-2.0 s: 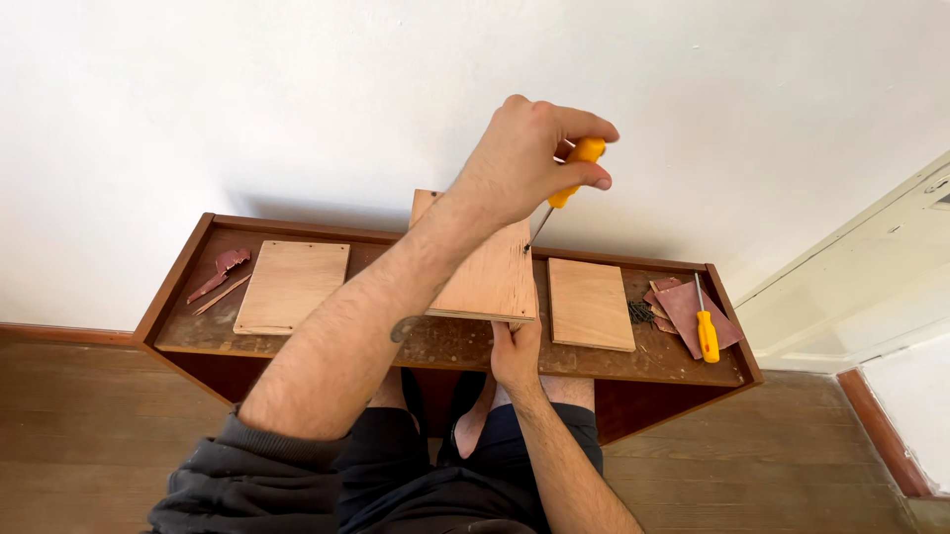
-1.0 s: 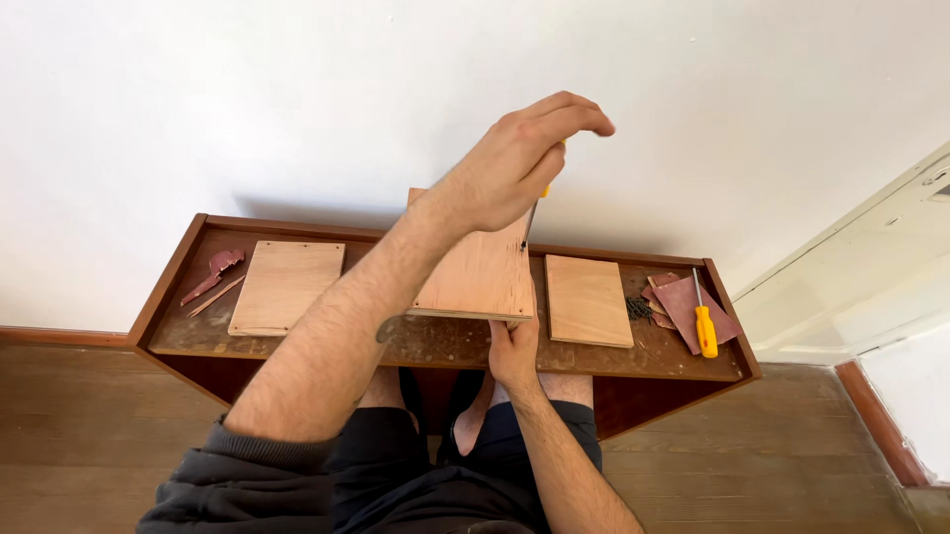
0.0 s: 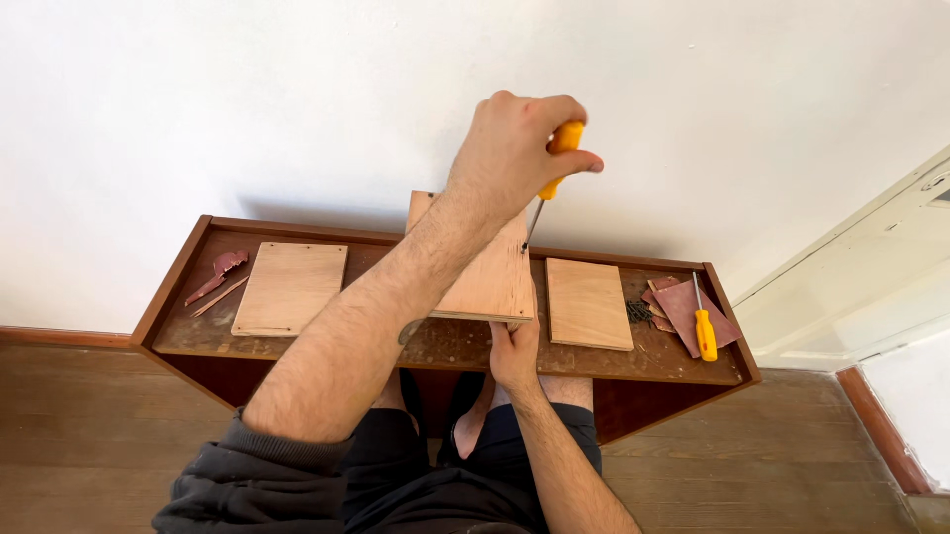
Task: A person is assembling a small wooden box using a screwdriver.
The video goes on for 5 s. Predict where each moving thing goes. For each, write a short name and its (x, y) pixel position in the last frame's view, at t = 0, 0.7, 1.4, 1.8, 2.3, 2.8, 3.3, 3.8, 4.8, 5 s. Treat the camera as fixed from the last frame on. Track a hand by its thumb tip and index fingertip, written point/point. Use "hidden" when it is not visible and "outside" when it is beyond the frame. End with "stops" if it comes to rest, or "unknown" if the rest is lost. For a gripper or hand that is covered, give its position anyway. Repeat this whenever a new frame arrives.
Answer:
yellow-handled screwdriver: (552, 181) (545, 196) (544, 196) (544, 195) (559, 183) (569, 172) (579, 159) (590, 146) (360, 298) (380, 308)
partly assembled wooden box: (484, 271) (483, 272) (477, 267) (486, 276) (482, 268) (482, 276) (479, 269) (486, 279) (464, 256) (467, 257)
left hand: (603, 172)/(586, 134) (586, 142)/(563, 141) (582, 131)/(598, 135) (599, 160)/(590, 118) (604, 156)/(617, 122) (598, 137)/(632, 133) (591, 126)/(594, 152) (624, 152)/(625, 118) (396, 266)/(381, 260) (412, 281)/(416, 268)
right hand: (494, 307)/(496, 280) (494, 308)/(492, 287) (493, 306)/(503, 276) (495, 306)/(502, 278) (494, 307)/(498, 283) (494, 305)/(507, 272) (494, 308)/(503, 277) (495, 308)/(500, 280) (496, 309)/(505, 276) (487, 318)/(520, 269)

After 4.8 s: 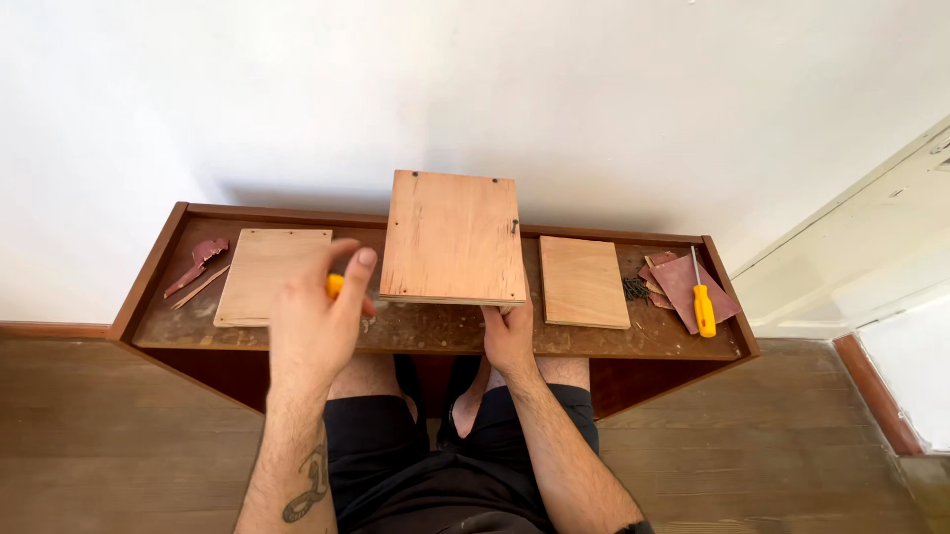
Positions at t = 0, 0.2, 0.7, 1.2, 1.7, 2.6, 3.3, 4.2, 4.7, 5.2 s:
yellow-handled screwdriver: (338, 288) (363, 297) (364, 303) (367, 305) (366, 305) (384, 349) (392, 351) (372, 351) stops
partly assembled wooden box: (453, 237) (454, 240) (453, 241) (454, 240) (454, 241) (455, 239) (449, 235) (425, 237) stops
plywood side panel: hidden (494, 316) (482, 326) (478, 324) (481, 325) (489, 322) (501, 314) (604, 279) (582, 274) (585, 276)
small black screw: (515, 225) (516, 228) (516, 226) (514, 227) (567, 202) hidden hidden hidden hidden hidden
small black screw: (494, 181) (493, 183) (492, 184) (493, 183) (493, 184) (494, 184) (483, 170) (459, 177) stops
left hand: (375, 254)/(361, 247) (394, 268)/(400, 254) (399, 273)/(394, 252) (402, 274)/(397, 252) (399, 276)/(396, 254) (389, 266)/(407, 253) (395, 280)/(397, 261) (369, 281)/(372, 267) (373, 278)/(376, 263) (377, 278)/(381, 262)
right hand: (488, 292)/(496, 258) (478, 302)/(512, 251) (528, 228)/(533, 214) (519, 229)/(513, 225) (575, 210)/(565, 199) (577, 319)/(574, 282) (489, 308)/(509, 265) (619, 292)/(622, 292) (596, 301)/(572, 267) (606, 308)/(576, 273)

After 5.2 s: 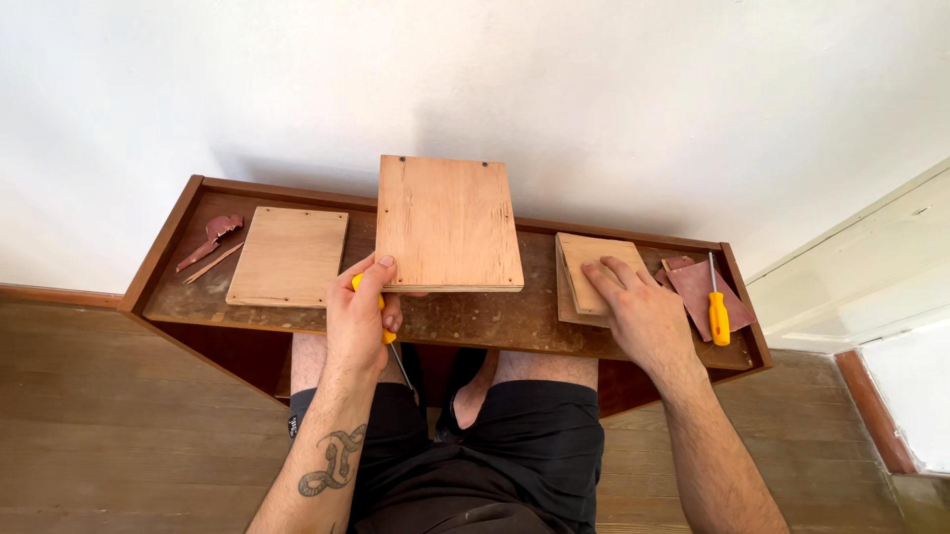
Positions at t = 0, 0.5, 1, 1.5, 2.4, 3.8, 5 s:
yellow-handled screwdriver: (387, 335) (390, 335) (394, 296) (368, 302) (359, 327) (390, 286) (381, 311)
partly assembled wooden box: (447, 223) (452, 223) (484, 247) (508, 270) (470, 275) (472, 268) (462, 310)
small black screw: (484, 165) (489, 164) (532, 192) (581, 216) (518, 215) (519, 212) (509, 272)
left hand: (391, 262)/(394, 246) (394, 266)/(397, 251) (423, 279)/(425, 256) (409, 304)/(424, 275) (374, 271)/(390, 257) (416, 284)/(416, 256) (422, 323)/(414, 307)
right hand: (617, 307)/(589, 269) (569, 332)/(559, 284) (544, 227)/(520, 228) (563, 280)/(551, 266) (514, 270)/(505, 261) (508, 283)/(515, 245) (490, 340)/(502, 295)

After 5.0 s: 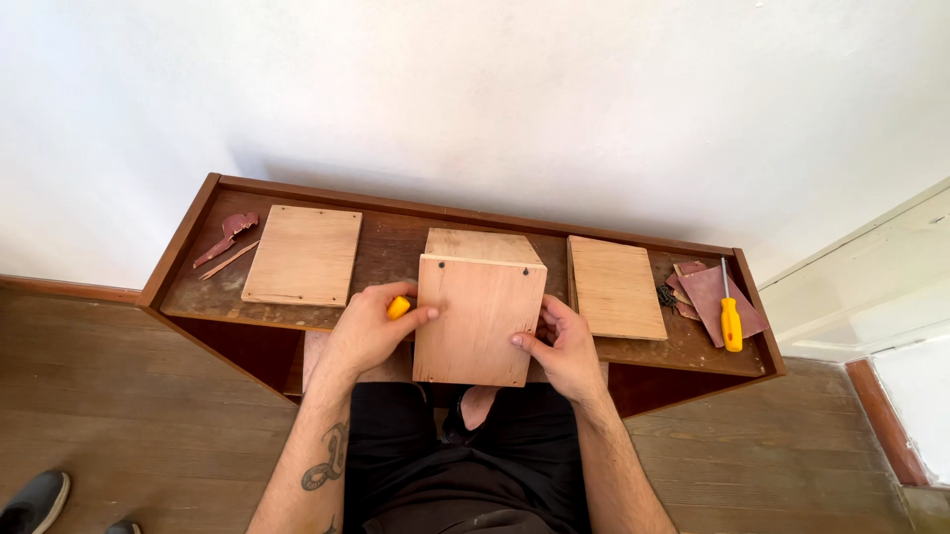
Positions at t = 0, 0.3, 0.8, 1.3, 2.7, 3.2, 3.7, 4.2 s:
yellow-handled screwdriver: (398, 309) (404, 296) (408, 291) (475, 388) (553, 333) (569, 303) (578, 292) (562, 298)
left hand: (439, 320)/(431, 304) (443, 292)/(430, 296) (445, 282)/(434, 294) (446, 291)/(430, 310) (436, 281)/(438, 283) (436, 282)/(438, 283) (432, 281)/(412, 255) (524, 269)/(525, 245)
right hand: (506, 339)/(517, 295) (501, 334)/(553, 278) (380, 385)/(390, 351) (462, 439)/(450, 361) (539, 324)/(551, 318) (558, 277)/(558, 286) (545, 287)/(555, 293) (533, 293)/(537, 287)

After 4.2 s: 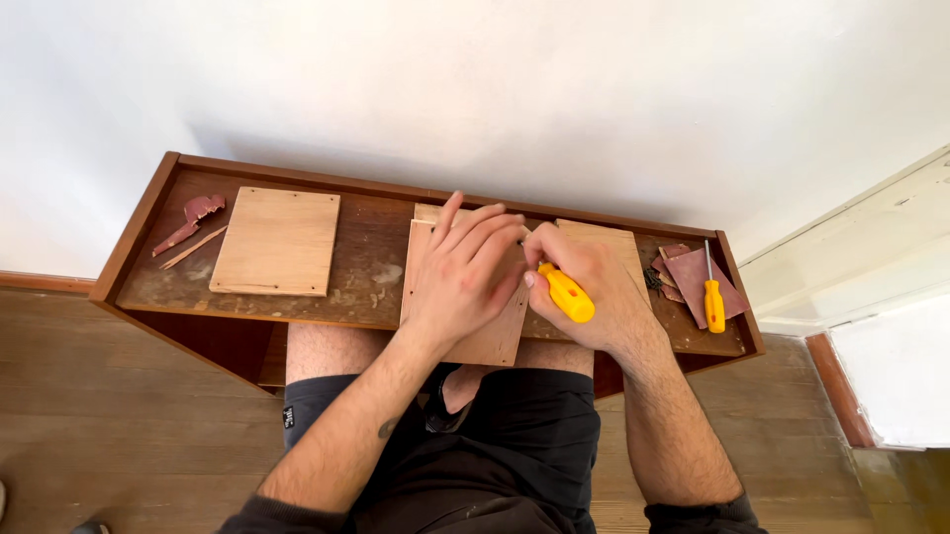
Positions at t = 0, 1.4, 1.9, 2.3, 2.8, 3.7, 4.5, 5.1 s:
left hand: (518, 257)/(520, 231) (531, 253)/(537, 244) (527, 249)/(532, 244) (528, 250)/(534, 238) (532, 260)/(538, 236) (530, 250)/(531, 248) stops
right hand: (530, 281)/(533, 275) (551, 291)/(579, 265) (548, 302)/(585, 293) (555, 300)/(587, 296) (567, 304)/(581, 300) (558, 313)/(599, 302) (547, 321)/(584, 307) (575, 311)/(591, 300)

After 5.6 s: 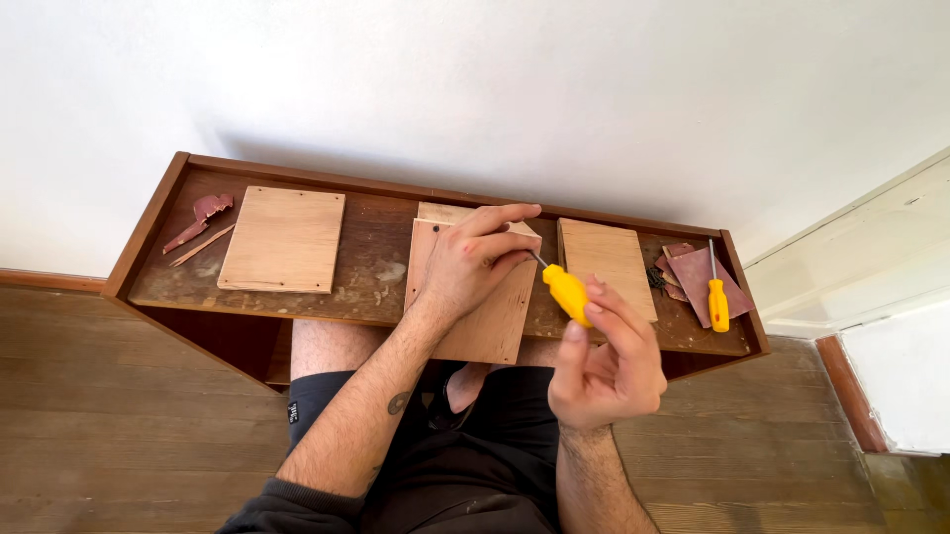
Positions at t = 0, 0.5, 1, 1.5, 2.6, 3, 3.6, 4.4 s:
left hand: (531, 250)/(536, 246) (528, 250)/(535, 246) (529, 248)/(532, 247) (527, 248)/(530, 247) (524, 250)/(531, 242) (527, 252)/(538, 245) (529, 249)/(533, 246) (519, 259)/(533, 220)
right hand: (580, 308)/(586, 300) (569, 312)/(574, 309) (554, 321)/(596, 302) (557, 311)/(590, 310) (591, 332)/(592, 302) (584, 315)/(601, 304) (573, 319)/(591, 316) (585, 324)/(598, 309)

